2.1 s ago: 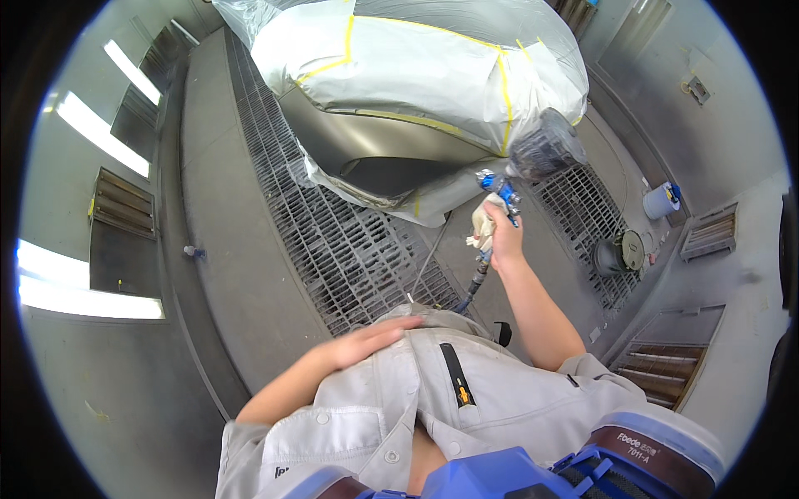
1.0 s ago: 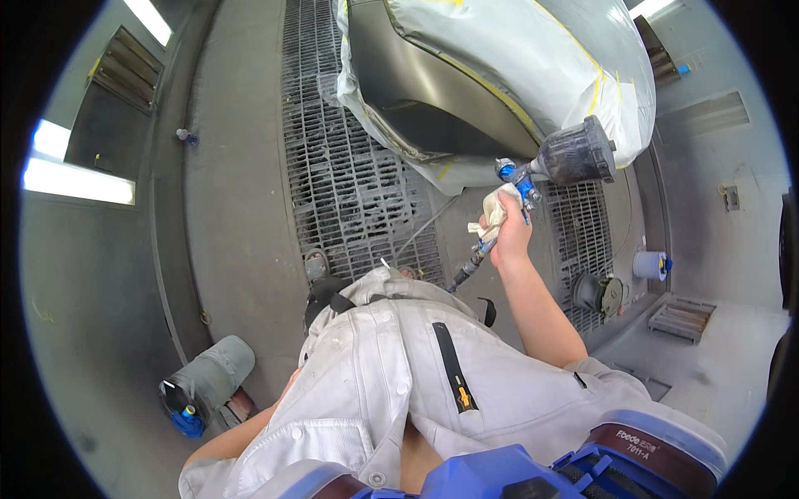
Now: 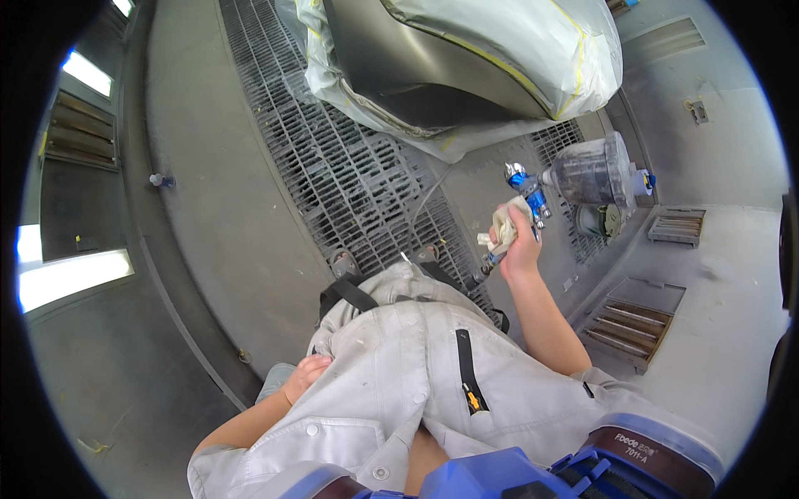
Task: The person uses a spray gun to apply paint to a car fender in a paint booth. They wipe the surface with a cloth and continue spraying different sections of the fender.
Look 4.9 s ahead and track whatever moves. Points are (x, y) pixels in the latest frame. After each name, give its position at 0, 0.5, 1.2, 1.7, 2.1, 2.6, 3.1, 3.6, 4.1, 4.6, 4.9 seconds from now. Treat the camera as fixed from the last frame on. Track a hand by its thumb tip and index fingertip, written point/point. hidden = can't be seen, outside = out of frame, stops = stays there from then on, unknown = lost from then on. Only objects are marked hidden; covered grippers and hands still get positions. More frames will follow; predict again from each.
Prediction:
blue spray gun with paint cup and air hose: (533, 190) (537, 179) (575, 184) (543, 172) (503, 153) (447, 132) (398, 93) (349, 62) (334, 49) (306, 47) (293, 53)
crumpled off-white cloth: (504, 227) (515, 214) (554, 204) (523, 199) (481, 189) (417, 166) (363, 127) (316, 92) (299, 77) (267, 64) (260, 58)
left hand: (329, 387)/(333, 371) (352, 364)/(356, 344) (380, 362)/(376, 343) (403, 404)/(397, 400) (335, 384)/(337, 390) (317, 419)/(321, 423) (236, 326)/(239, 326) (217, 311)/(222, 314) (172, 243)/(177, 249) (153, 136)/(152, 139) (181, 162)/(183, 160)
right hand: (513, 205)/(509, 205) (522, 197)/(514, 196) (562, 190)/(557, 191) (531, 184)/(526, 185) (487, 169)/(484, 170) (425, 141)/(418, 146) (370, 101)/(372, 105) (324, 72)/(325, 80) (313, 60)/(309, 65) (281, 54)/(283, 55) (270, 54)/(275, 53)

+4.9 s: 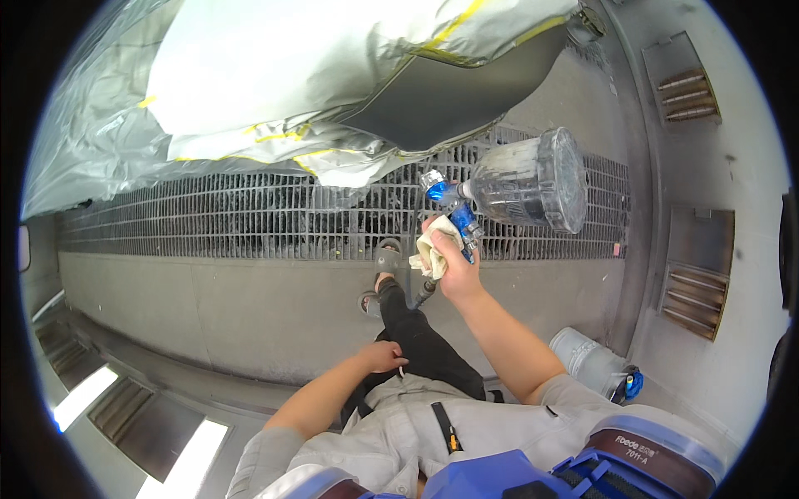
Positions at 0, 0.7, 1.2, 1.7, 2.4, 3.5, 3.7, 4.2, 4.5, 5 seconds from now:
blue spray gun with paint cup and air hose: (458, 206) (443, 208) (340, 224) (341, 208) (433, 213) (426, 226) (425, 228) (427, 236) (429, 235) (425, 223)
crumpled off-white cloth: (432, 248) (415, 244) hidden hidden (407, 234) (402, 246) (399, 249) (401, 258) (404, 255) (402, 243)
left hand: (405, 366)/(395, 361) (378, 401)/(373, 398) (343, 400)/(337, 397) (354, 388)/(348, 383) (306, 267)/(321, 260) (321, 223)/(316, 218) (325, 225)/(320, 220) (322, 230)/(323, 225) (318, 227)/(316, 223) (312, 222)/(307, 218)
right hand: (438, 234)/(430, 225) (416, 231)/(412, 225) (347, 244)/(378, 199) (343, 236)/(361, 184) (414, 226)/(409, 216) (410, 238)/(404, 230) (404, 244)/(399, 233) (407, 254)/(403, 244) (410, 249)/(405, 240) (410, 234)/(405, 226)

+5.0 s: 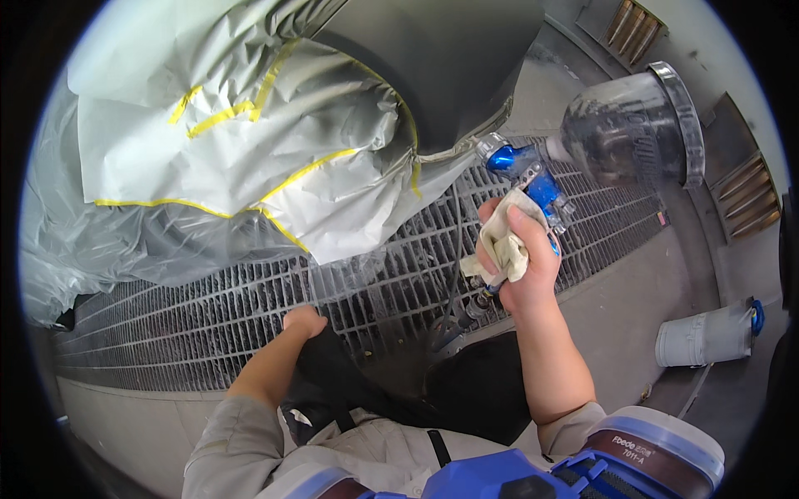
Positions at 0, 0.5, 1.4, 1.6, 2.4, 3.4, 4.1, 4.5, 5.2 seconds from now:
blue spray gun with paint cup and air hose: (534, 171) (524, 181) (536, 183) (548, 182) (563, 191) (564, 185) (563, 178) (564, 184) (553, 183)
crumpled off-white cloth: (503, 240) (502, 247) (508, 253) (513, 250) (515, 253) (518, 233) (517, 226) (521, 240) (518, 244)
left hand: (320, 320)/(314, 319) (329, 318)/(320, 316) (326, 316)/(315, 317) (332, 317)/(319, 315) (369, 355)/(362, 346) (369, 336)/(365, 331) (362, 337)/(358, 330) (366, 340)/(363, 334) (371, 338)/(366, 333)
right hand: (516, 207)/(495, 206) (511, 214)/(489, 220) (521, 224)/(496, 226) (530, 222)/(505, 219) (533, 231)/(513, 216) (539, 211)/(515, 209) (538, 201)/(517, 201) (541, 211)/(514, 210) (538, 211)/(515, 212)

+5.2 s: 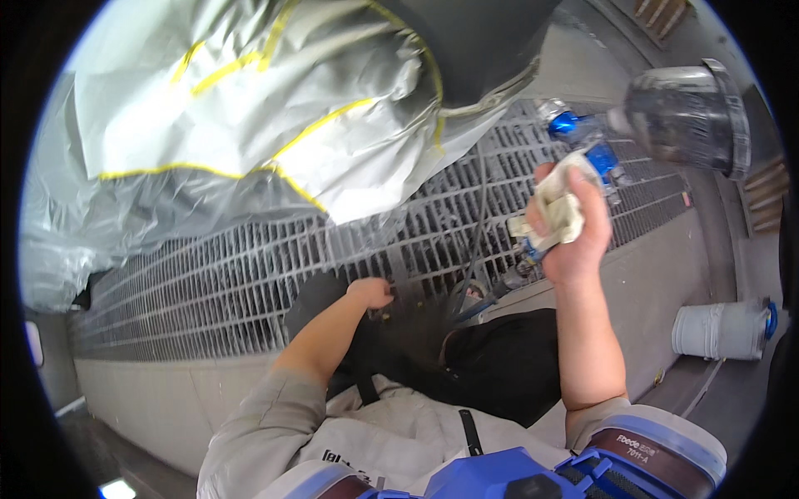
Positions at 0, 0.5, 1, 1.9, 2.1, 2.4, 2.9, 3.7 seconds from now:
blue spray gun with paint cup and air hose: (594, 140) (585, 136) (570, 127) (570, 128) (574, 131) (578, 136) (574, 142) (559, 143)
crumpled off-white cloth: (556, 205) (556, 204) (545, 197) (545, 201) (548, 202) (554, 208) (544, 211) (531, 212)
left hand: (390, 300)/(385, 295) (392, 300)/(386, 295) (388, 299)/(383, 293) (390, 298)/(386, 295) (393, 298)/(388, 295) (395, 299)/(390, 296) (397, 294)/(393, 288) (405, 289)/(402, 285)
right hand: (578, 169)/(553, 169) (576, 167)/(552, 166) (564, 162)/(538, 161) (562, 164)/(538, 165) (566, 167)/(541, 168) (571, 171)/(547, 171) (560, 176)/(541, 175) (543, 180)/(526, 179)

